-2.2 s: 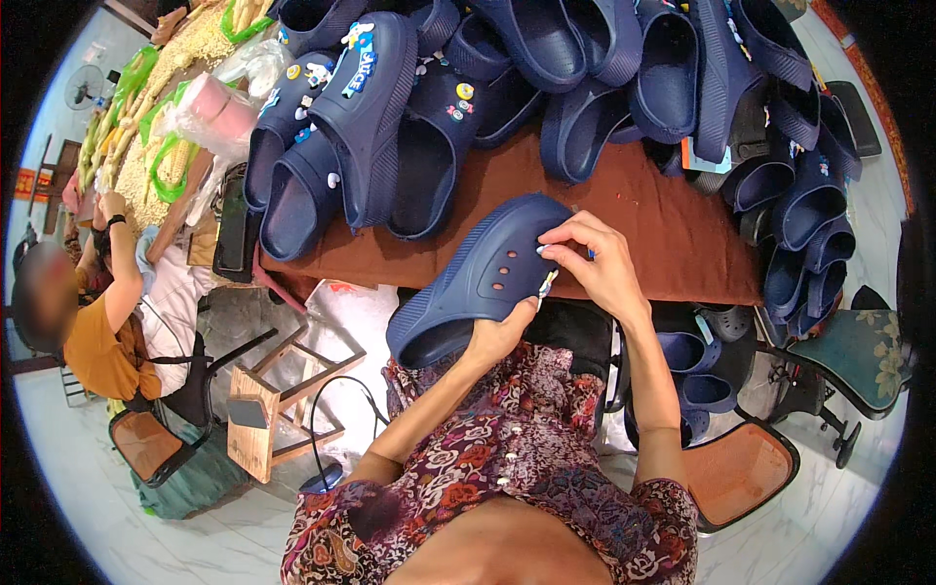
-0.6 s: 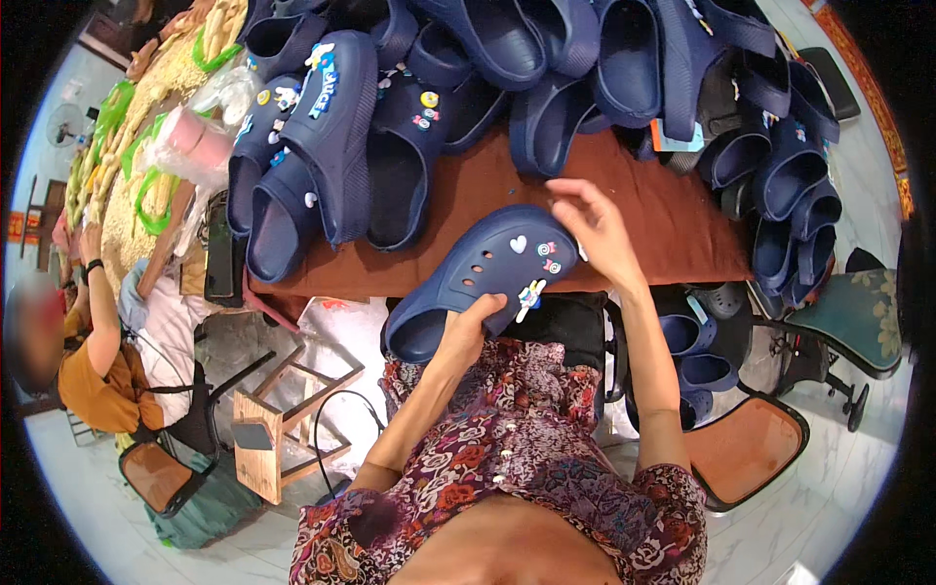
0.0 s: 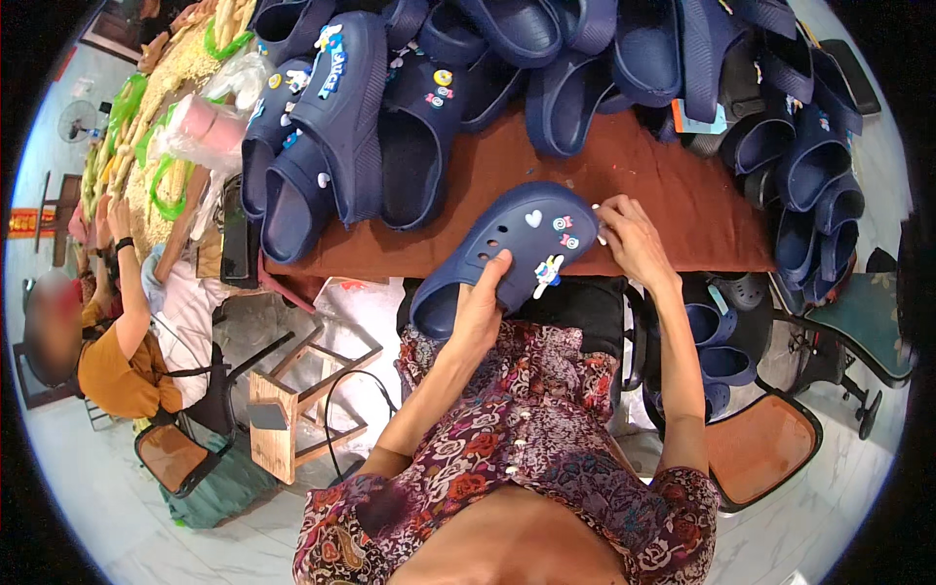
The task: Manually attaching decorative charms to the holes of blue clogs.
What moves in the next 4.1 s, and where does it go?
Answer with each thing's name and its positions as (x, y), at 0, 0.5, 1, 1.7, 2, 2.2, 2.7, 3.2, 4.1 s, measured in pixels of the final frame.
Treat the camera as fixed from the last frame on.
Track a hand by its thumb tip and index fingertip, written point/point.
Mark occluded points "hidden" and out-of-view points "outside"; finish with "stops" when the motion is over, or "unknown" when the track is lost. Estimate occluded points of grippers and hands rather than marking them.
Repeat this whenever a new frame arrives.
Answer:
white and blue cartoon dog charm: (603, 237) (630, 215) (541, 257) (529, 258) (525, 259) (525, 261) (522, 257) (515, 250) (500, 235)
white heart charm: (534, 218) (546, 227) hidden hidden hidden hidden hidden (563, 247) (545, 220)
left hand: (504, 252)/(504, 239) (509, 260)/(505, 245) (549, 283)/(540, 247) (541, 270)/(537, 245) (534, 265)/(533, 246) (534, 265)/(533, 245) (531, 264)/(532, 246) (517, 255)/(513, 241) (496, 247)/(508, 234)
right hand: (605, 230)/(598, 211) (630, 220)/(631, 210) (551, 259)/(549, 243) (547, 258)/(544, 240) (547, 259)/(540, 242) (546, 258)/(543, 244) (541, 255)/(547, 245) (578, 240)/(579, 228) (574, 213)/(571, 197)

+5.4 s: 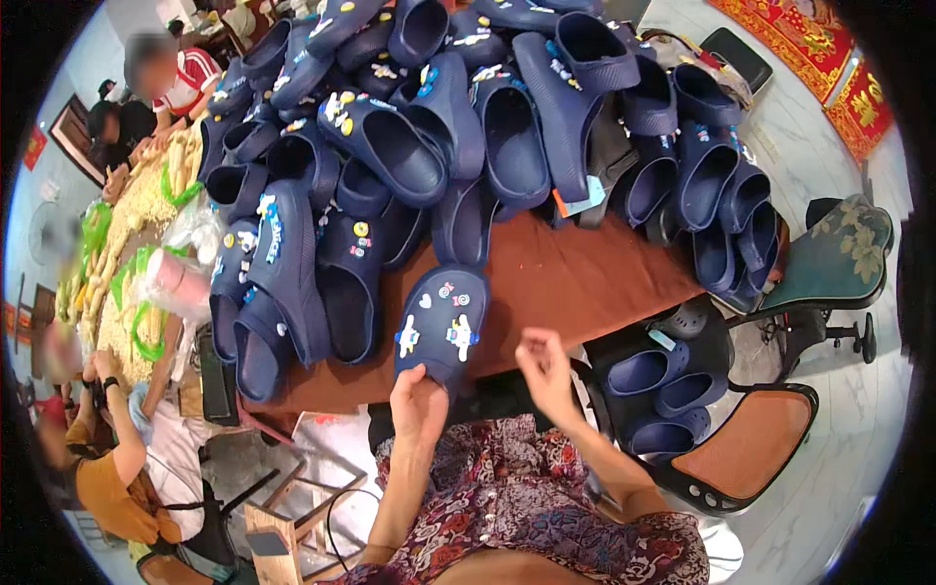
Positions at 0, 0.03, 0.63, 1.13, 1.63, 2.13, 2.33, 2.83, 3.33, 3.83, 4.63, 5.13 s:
navy clog with heart and cartoon charms: (442, 329) (444, 326) (541, 314) (699, 297) (777, 277) (764, 184) (746, 144) (691, 67) (680, 56) (675, 56) (695, 81) (710, 102)
white and blue cartoon dog charm: (407, 338) (410, 336) (505, 310) (715, 255) (804, 256) (768, 137) (739, 100) hidden hidden hidden hidden hidden
white heart charm: (426, 301) (427, 299) (533, 274) (744, 244) (823, 257) (783, 122) (751, 84) hidden hidden hidden hidden hidden
left hand: (424, 368)/(429, 336) (426, 366)/(431, 332) (524, 357)/(535, 350) (512, 345)/(518, 326) (487, 345)/(498, 328) (492, 353)/(503, 336) (493, 354)/(503, 338) (496, 354)/(506, 340) (500, 353)/(508, 339) (509, 355)/(515, 340) (499, 353)/(509, 339) (498, 355)/(509, 340)
right hand: (514, 352)/(524, 332) (509, 366)/(519, 345) (510, 409)/(526, 385) (659, 344)/(666, 332) (738, 301)/(744, 295) (754, 231)/(765, 221) (746, 198)/(756, 187) (722, 87)/(714, 93) (711, 65)/(715, 75) (708, 77)/(711, 83) (657, 367)/(668, 361) (636, 358)/(640, 320)

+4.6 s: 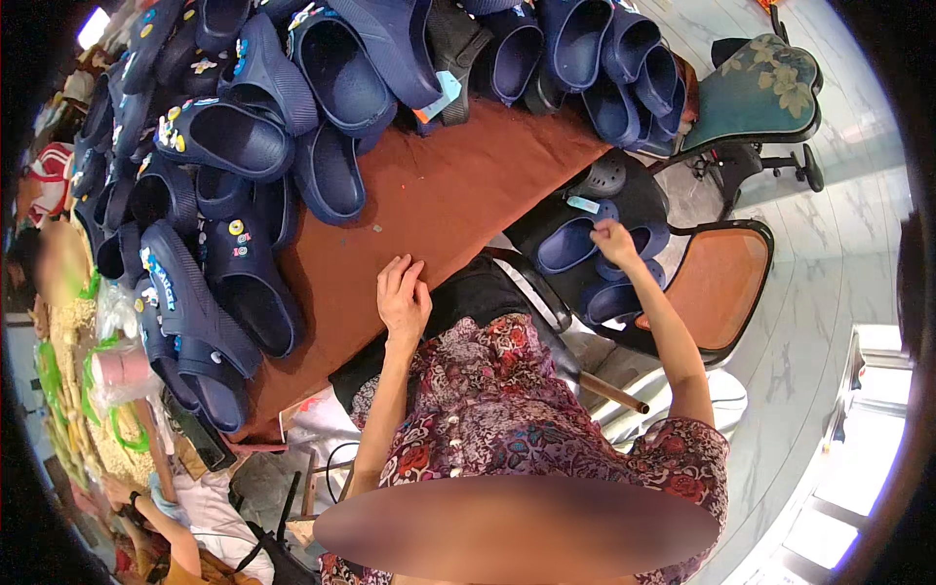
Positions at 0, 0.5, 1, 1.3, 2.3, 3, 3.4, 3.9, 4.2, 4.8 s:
navy clog with cartoon, yellow and tan charms: (630, 42) (630, 42) (630, 42) (630, 42) (630, 42) (623, 34) (636, 36) (657, 65) (590, 128) (375, 292)
black clog: (598, 178) (598, 178) (598, 179) (586, 197) stops
white cartoon dog charm with blue cap: hidden hidden hidden hidden hidden hidden hidden hidden (610, 43) (326, 235)
white and blue long-eared dog charm: hidden hidden hidden hidden hidden hidden hidden (674, 22) (579, 70) (336, 291)
small pale blue and white charm: hidden hidden hidden hidden hidden hidden hidden hidden (602, 106) (364, 302)
left hand: (415, 281)/(419, 264) (415, 284)/(419, 265) (418, 283)/(420, 264) (422, 282)/(420, 264) (413, 285)/(416, 268) (413, 284)/(417, 267) (414, 284)/(417, 266) (415, 282)/(418, 265) (410, 276)/(411, 259) (364, 327)/(351, 306)
right hand: (588, 234)/(598, 224) (564, 229)/(555, 191) (566, 221)/(559, 195) (585, 230)/(577, 215) (667, 120)/(672, 122) (607, 67)/(617, 60) (623, 56)/(633, 54) (626, 133)/(636, 126) (582, 261)/(588, 253) (468, 363)/(461, 365)

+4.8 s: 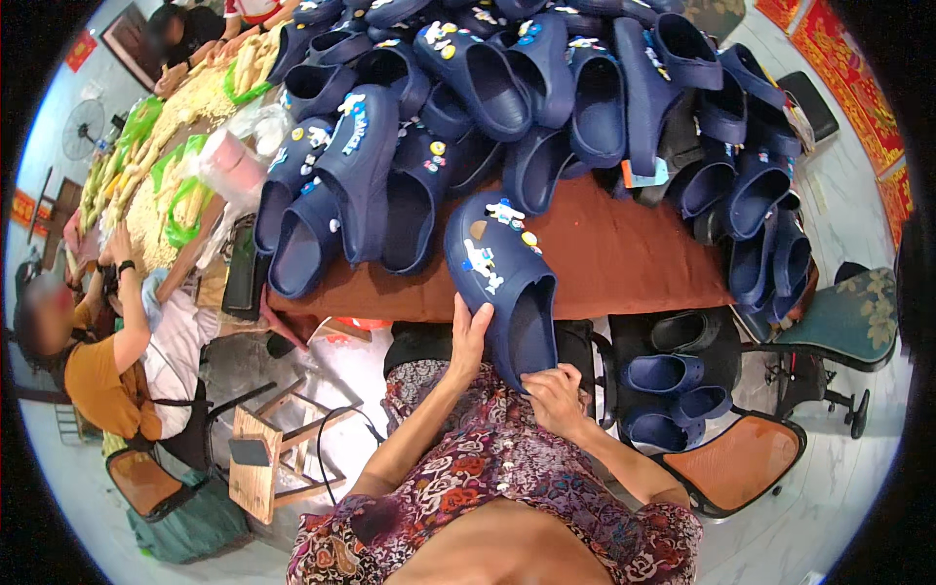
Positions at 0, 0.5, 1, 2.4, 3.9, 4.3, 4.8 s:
navy clog with cartoon, yellow and tan charms: (503, 285) (483, 280) (483, 280) (481, 273) (474, 272) (470, 278) (471, 291)
round yellow charm: (529, 238) (512, 246) (512, 245) hidden (528, 236) stops
small blue and pink charm: (537, 250) (518, 260) (514, 258) hidden (525, 268) (542, 250) hidden
white cartoon dog charm with blue cap: (505, 212) (495, 218) (497, 218) (495, 218) (497, 223) (493, 230) (510, 241)
small blue and pink lettered charm: (518, 224) (503, 230) (504, 230) (503, 229) (503, 236) (499, 244) hidden
white and blue long-eared dog charm: (478, 259) (461, 259) (461, 260) (458, 260) (452, 259) (446, 264) (465, 273)
small pale blue and white charm: (493, 284) (468, 284) (466, 283) (464, 284) (453, 286) (446, 291) (467, 305)
tan charm: (477, 228) (467, 231) (467, 231) (466, 232) (464, 232) (460, 238) (481, 246)
left hand: (484, 300)/(479, 280) (462, 299)/(439, 280) (468, 298)/(442, 276) (476, 270)/(491, 262) (470, 278)/(478, 267) (467, 286)/(471, 276) (498, 307)/(489, 295)
right hand: (531, 394)/(527, 390) (496, 393)/(495, 382) (522, 252)/(530, 249) (516, 243)/(523, 244) (530, 261)/(530, 268) (544, 253)/(556, 242) (499, 250)/(526, 243)

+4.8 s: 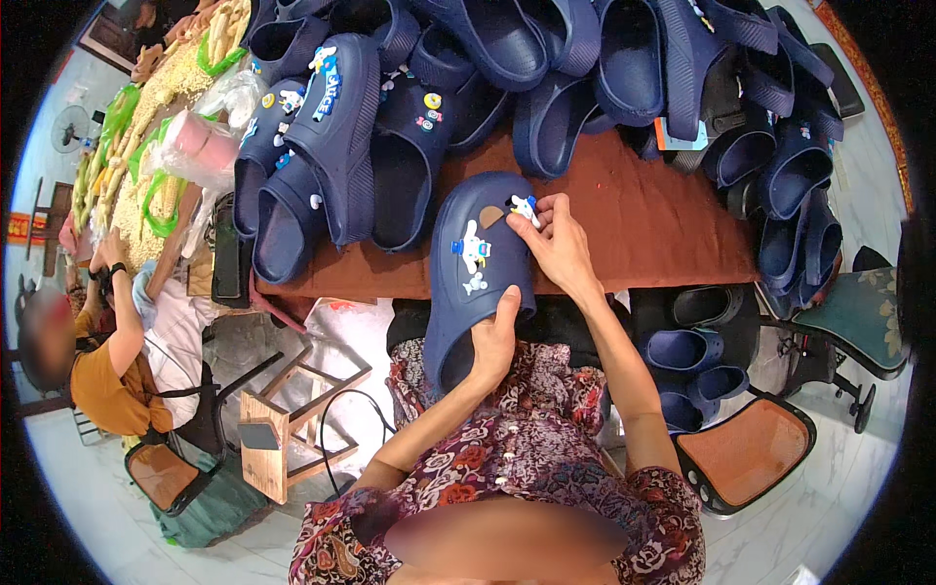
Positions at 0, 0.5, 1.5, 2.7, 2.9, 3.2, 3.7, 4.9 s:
white cartoon dog charm with blue cap: (524, 209) (542, 203) (556, 213) stops
small blue and pink lettered charm: hidden hidden (529, 228) (536, 227) (538, 227) (566, 227) (567, 241) (567, 241)
white and blue long-eared dog charm: (471, 247) (485, 248) (473, 247) (482, 252) (472, 242) (476, 245) (505, 251) (569, 223)
small pale blue and white charm: (474, 284) (492, 284) (474, 285) (482, 289) (472, 279) (475, 282) (501, 292) (499, 289)
tan charm: (490, 215) (503, 217) (493, 216) (504, 222) (495, 213) (499, 215) hidden (523, 223)
left hand: (510, 288)/(500, 270) (527, 289)/(520, 277) (509, 289)/(502, 273) (512, 291)/(502, 275) (505, 284)/(495, 268) (509, 287)/(496, 270) (528, 303)/(519, 288) (523, 295)/(509, 275)
right hand: (511, 220)/(542, 209) (535, 212)/(547, 211) (524, 232)/(538, 246) (533, 239)/(532, 250) (544, 235)/(545, 231) (564, 231)/(573, 217) (493, 271)/(526, 250) (579, 230)/(578, 217)

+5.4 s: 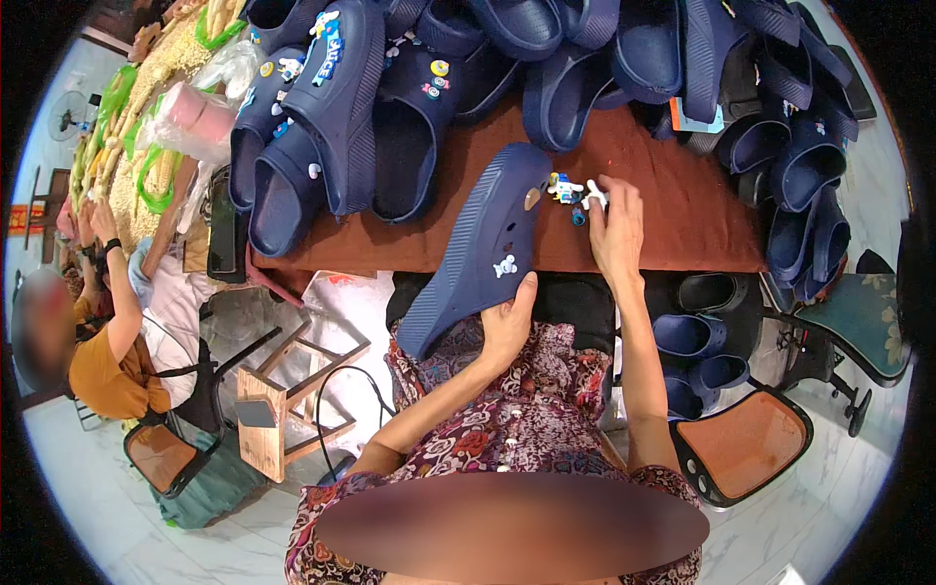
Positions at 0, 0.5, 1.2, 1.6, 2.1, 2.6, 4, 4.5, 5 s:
small pale blue and white charm: (505, 266) (512, 262) (523, 252) (590, 199) hidden hidden hidden hidden hidden
left hand: (530, 274)/(520, 258) (534, 277)/(529, 265) (526, 274)/(517, 258) (521, 267)/(502, 246) (529, 278)/(506, 252) (534, 286)/(514, 259) (520, 283)/(509, 257) (512, 261)/(497, 234) (495, 260)/(471, 234)
right hand: (596, 199)/(600, 183) (499, 277)/(533, 252) (523, 260)/(532, 251) (595, 207)/(595, 199) (546, 212)/(567, 202) (541, 207)/(552, 206) (535, 213)/(549, 210) (550, 215)/(547, 213) (598, 204)/(600, 185)

